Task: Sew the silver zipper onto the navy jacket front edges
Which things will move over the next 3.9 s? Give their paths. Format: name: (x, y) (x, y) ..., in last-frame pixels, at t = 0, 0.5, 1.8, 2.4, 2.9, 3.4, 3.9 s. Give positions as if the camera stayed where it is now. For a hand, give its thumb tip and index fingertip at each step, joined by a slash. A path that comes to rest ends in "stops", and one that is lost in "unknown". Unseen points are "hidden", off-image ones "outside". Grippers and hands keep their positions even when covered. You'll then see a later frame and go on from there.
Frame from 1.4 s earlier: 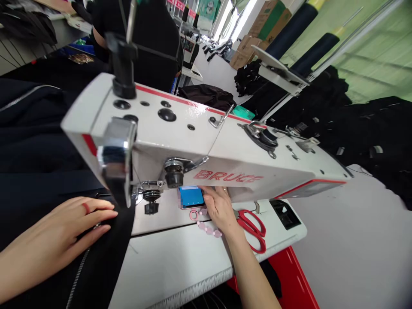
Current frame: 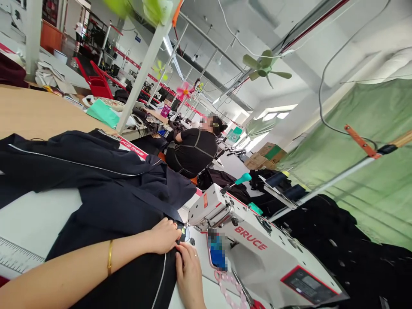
navy jacket: (113, 202) (113, 200) (113, 200) (113, 200) (113, 200) (113, 200) (121, 195)
black zipper strip with silver teeth: (163, 276) (166, 275) (179, 270) (176, 273) (166, 296) (169, 292) (156, 305)
left hand: (176, 244)/(177, 240) (164, 255)/(167, 253) (173, 281)/(170, 280) (180, 257)/(176, 260) (185, 248)/(176, 255) (187, 250)/(177, 256) (174, 254)/(167, 259)
right hand: (179, 254)/(175, 248) (178, 254)/(175, 248) (189, 254)/(183, 256) (185, 253)/(186, 248) (187, 257)/(186, 257) (186, 255)/(184, 251) (185, 236)/(184, 233)

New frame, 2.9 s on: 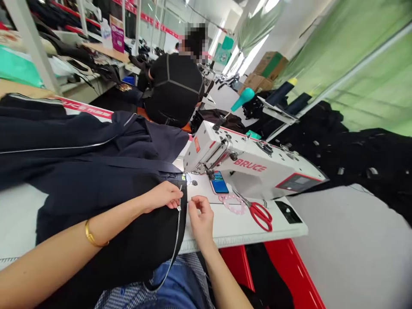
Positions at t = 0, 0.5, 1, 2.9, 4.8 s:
navy jacket: (100, 176) (100, 176) (105, 169) (95, 173) (95, 173)
black zipper strip with silver teeth: (178, 233) (181, 230) (174, 237) (179, 231) (185, 193)
left hand: (186, 195)/(180, 202) (188, 196)/(180, 203) (177, 201)/(173, 207) (182, 196)/(174, 203) (183, 210)/(180, 204)
right hand: (191, 200)/(190, 199) (190, 199)/(188, 195) (186, 182)/(185, 180) unknown

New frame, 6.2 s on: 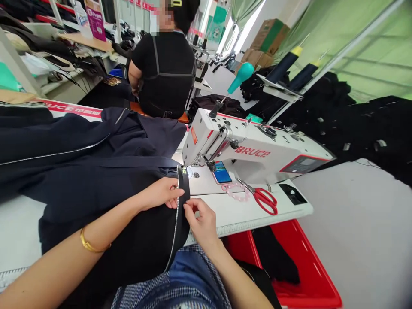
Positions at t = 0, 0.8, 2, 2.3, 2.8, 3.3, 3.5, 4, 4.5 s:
black zipper strip with silver teeth: (178, 223) (179, 216) (173, 203) (164, 215) (162, 213) (181, 204) (158, 206) (158, 206) (174, 205)
left hand: (186, 191)/(177, 193) (185, 189)/(176, 195) (181, 187)/(178, 179) (173, 165)/(177, 170) (168, 159)/(174, 169) (171, 161)/(176, 172) (163, 154)/(168, 166) (160, 152)/(168, 165) (171, 162)/(176, 176)
right hand: (188, 204)/(186, 205) (183, 199)/(181, 203) (171, 209)/(166, 206) (172, 211)/(169, 204) (168, 216)/(168, 213) (182, 207)/(187, 214) (211, 214)/(215, 223) (163, 189)/(160, 186) (181, 197)/(176, 200)

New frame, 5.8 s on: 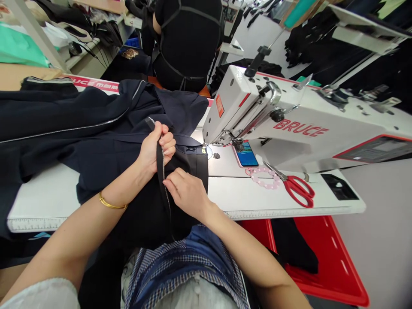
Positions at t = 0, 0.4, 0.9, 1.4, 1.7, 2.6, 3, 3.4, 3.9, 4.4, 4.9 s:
black zipper strip with silver teeth: (163, 182) (164, 182) (163, 182) (161, 181) (162, 183) (162, 182) (162, 183) (162, 182) (162, 183) (174, 181) (180, 172)
left hand: (159, 122)/(165, 131) (157, 121)/(163, 130) (155, 119)/(162, 129) (157, 122)/(164, 132) (159, 121)/(165, 132) (157, 122)/(164, 133) (156, 121)/(163, 132) (156, 120)/(163, 132) (162, 122)/(165, 130) (170, 125)/(185, 148) (185, 132)/(186, 150)
right hand: (167, 182)/(170, 186) (180, 205)/(182, 213) (186, 230)/(188, 230) (217, 235)/(213, 239) (205, 207)/(204, 204) (207, 226)/(205, 225) (236, 231)/(233, 236) (257, 237)/(254, 232) (212, 194)/(209, 198) (267, 172)/(260, 156) (258, 146)/(249, 146)

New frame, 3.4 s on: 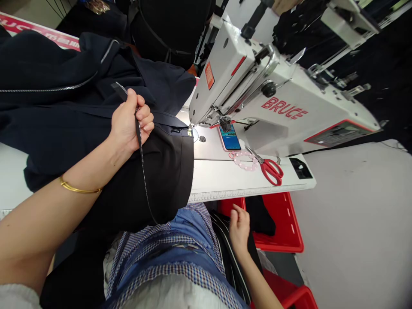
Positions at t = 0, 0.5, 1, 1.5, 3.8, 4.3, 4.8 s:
black zipper strip with silver teeth: (142, 163) (142, 163) (156, 161) (163, 152) (206, 166) (205, 186) (198, 172)
left hand: (131, 86)/(140, 102) (139, 89)/(143, 97) (150, 93)/(168, 124) (168, 106)/(169, 128) (211, 136)/(204, 148) (213, 176)/(209, 195) (193, 147)/(189, 152)
right hand: (235, 211)/(233, 207) (197, 175)/(193, 179) (249, 153)/(244, 137) (242, 128)/(234, 128) (217, 151)/(206, 141) (215, 150)/(205, 148) (201, 141)/(193, 137)

